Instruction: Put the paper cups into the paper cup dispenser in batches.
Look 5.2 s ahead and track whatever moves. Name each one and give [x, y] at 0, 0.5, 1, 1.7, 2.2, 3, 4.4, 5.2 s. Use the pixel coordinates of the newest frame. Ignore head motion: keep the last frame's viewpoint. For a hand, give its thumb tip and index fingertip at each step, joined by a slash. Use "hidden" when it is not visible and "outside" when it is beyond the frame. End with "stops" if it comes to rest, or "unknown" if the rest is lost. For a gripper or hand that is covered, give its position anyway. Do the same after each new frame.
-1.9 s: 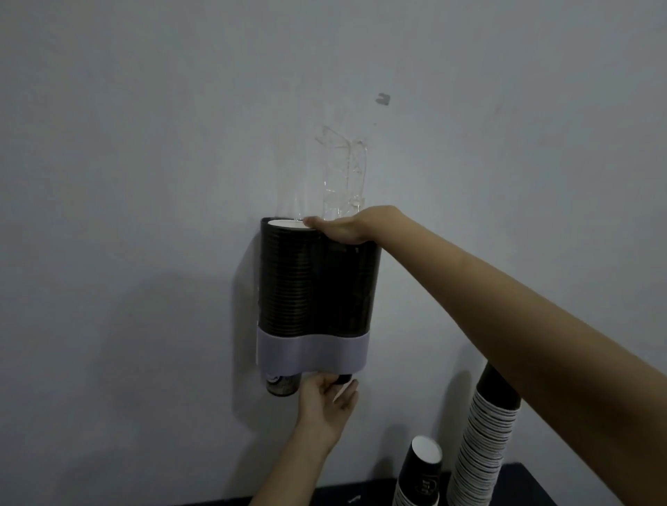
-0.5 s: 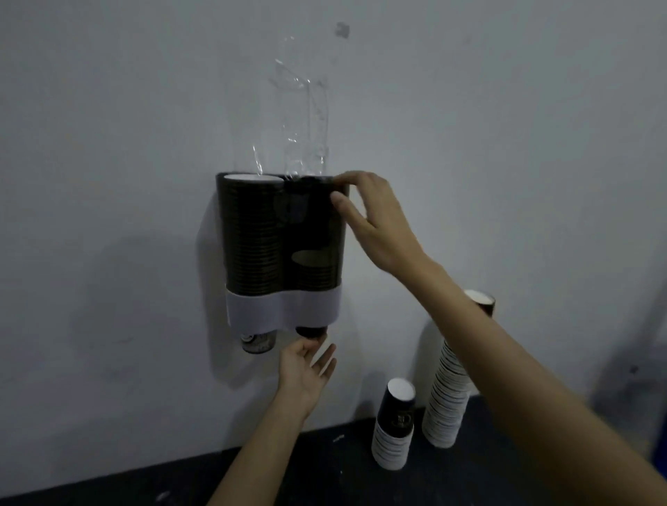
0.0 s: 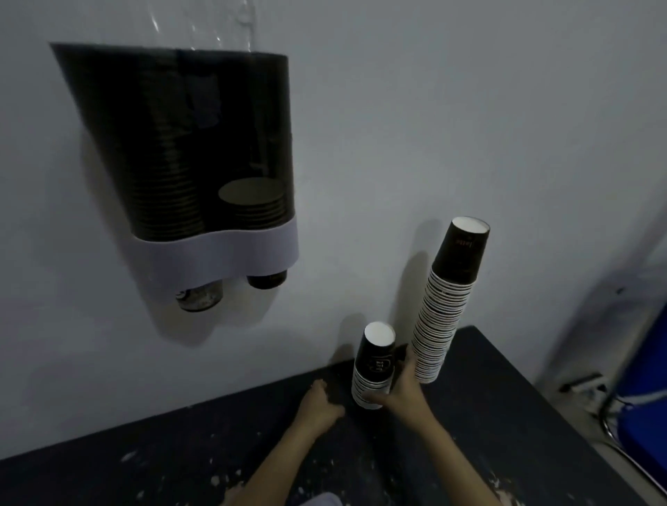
small stack of dark paper cups with cup logo: [376, 352] [379, 351] [393, 311] outside hidden hidden hidden hidden
small stack of coffee-print paper cups: hidden hidden [375, 367] [375, 367] [375, 367] [375, 367] [375, 366] [379, 336]
left hand: [342, 409]/[332, 387] [380, 389]/[365, 363] [340, 323]/[322, 293] [233, 291]/[249, 289] [242, 303]/[257, 310] [271, 299]/[278, 292] [383, 412]/[357, 368] [356, 316]/[342, 285]
right hand: [361, 402]/[401, 345] [357, 379]/[378, 356] [381, 354]/[407, 315] outside [178, 39]/[222, 58] [175, 44]/[233, 93] [352, 391]/[379, 358] [375, 382]/[397, 331]

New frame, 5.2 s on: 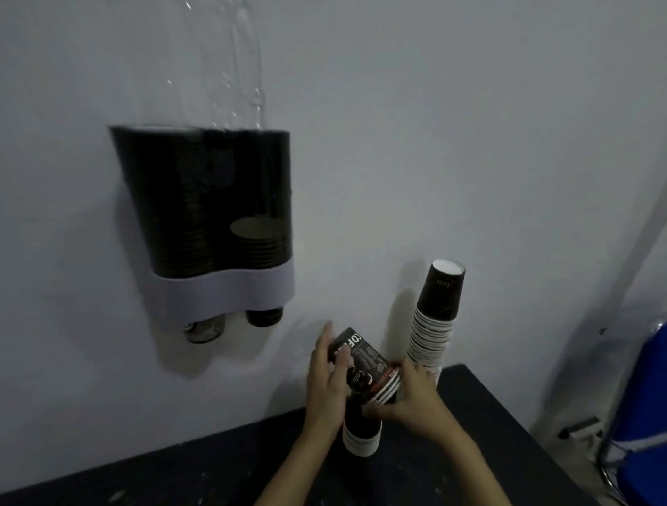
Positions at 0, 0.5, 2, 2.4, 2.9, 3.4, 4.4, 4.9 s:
small stack of coffee-print paper cups: [365, 366] outside hidden hidden hidden hidden hidden hidden
small stack of dark brown paper cups: [362, 421] [362, 421] [362, 421] [362, 421] [362, 421] [357, 401] [321, 343] [211, 53]
left hand: [345, 347]/[332, 318] [236, 321]/[254, 319] [232, 339]/[247, 335] [245, 340]/[259, 337] [331, 453]/[314, 428] [359, 446]/[334, 407] [289, 319]/[296, 294] [218, 331]/[237, 321]
right hand: [362, 412]/[383, 363] outside [180, 103]/[251, 164] [279, 64]/[265, 128] [354, 440]/[386, 392] [338, 442]/[363, 415] [350, 363]/[371, 315] [199, 31]/[252, 5]

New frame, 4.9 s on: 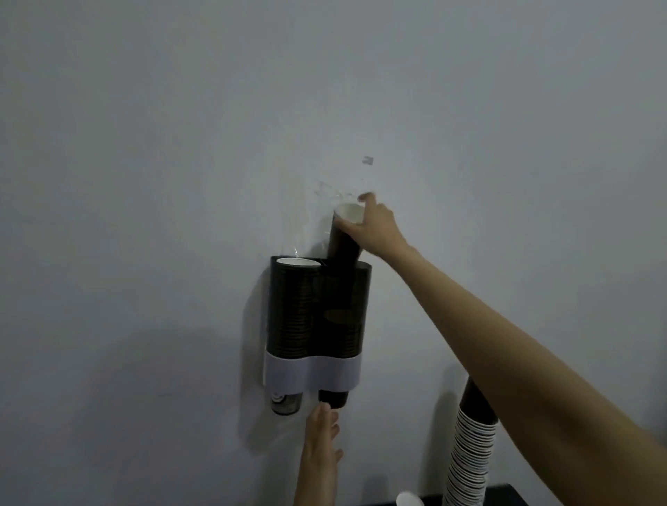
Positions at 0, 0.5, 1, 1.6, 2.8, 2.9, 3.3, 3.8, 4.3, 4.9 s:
small stack of dark paper cups with cup logo: [409, 500] [409, 500] [409, 500] outside [433, 433] [433, 401] [366, 232] hidden hidden hidden
left hand: [323, 400]/[327, 397] [320, 407]/[322, 399] [363, 460]/[350, 452] outside [369, 424]/[381, 401] [358, 408]/[365, 385] [314, 401]/[323, 386] [314, 404]/[323, 391] [353, 461]/[344, 451] outside
right hand: [335, 216]/[360, 200] [338, 254]/[348, 273] [408, 466]/[425, 440] outside [416, 477]/[433, 437] [420, 415]/[431, 387] [359, 214]/[382, 199] [329, 253]/[345, 266] [402, 415]/[406, 406] outside

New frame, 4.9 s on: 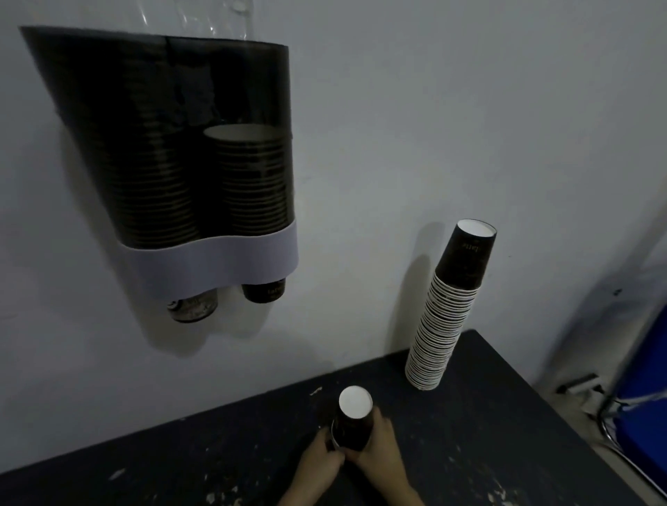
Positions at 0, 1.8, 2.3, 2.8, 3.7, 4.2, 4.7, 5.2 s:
small stack of dark paper cups with cup logo: hidden hidden hidden hidden [394, 165] [220, 16] [229, 58] hidden

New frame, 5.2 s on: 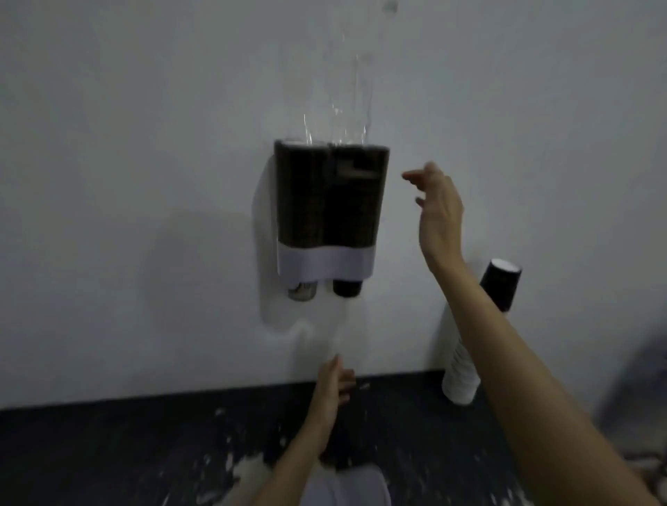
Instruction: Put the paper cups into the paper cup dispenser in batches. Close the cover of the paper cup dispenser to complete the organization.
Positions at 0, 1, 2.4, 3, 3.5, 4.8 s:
lavender dispenser lid: [349, 488] [349, 488] [349, 488] [349, 488] outside [362, 238]
left hand: [337, 357]/[347, 359] [318, 358]/[276, 339] [319, 284]/[292, 268] [311, 408]/[279, 391] outside/[267, 503] [340, 271]/[287, 227]
right hand: [428, 166]/[396, 173] [346, 365]/[374, 346] [334, 279]/[353, 277] [379, 437]/[392, 428] outside/[390, 488] [370, 249]/[415, 229]

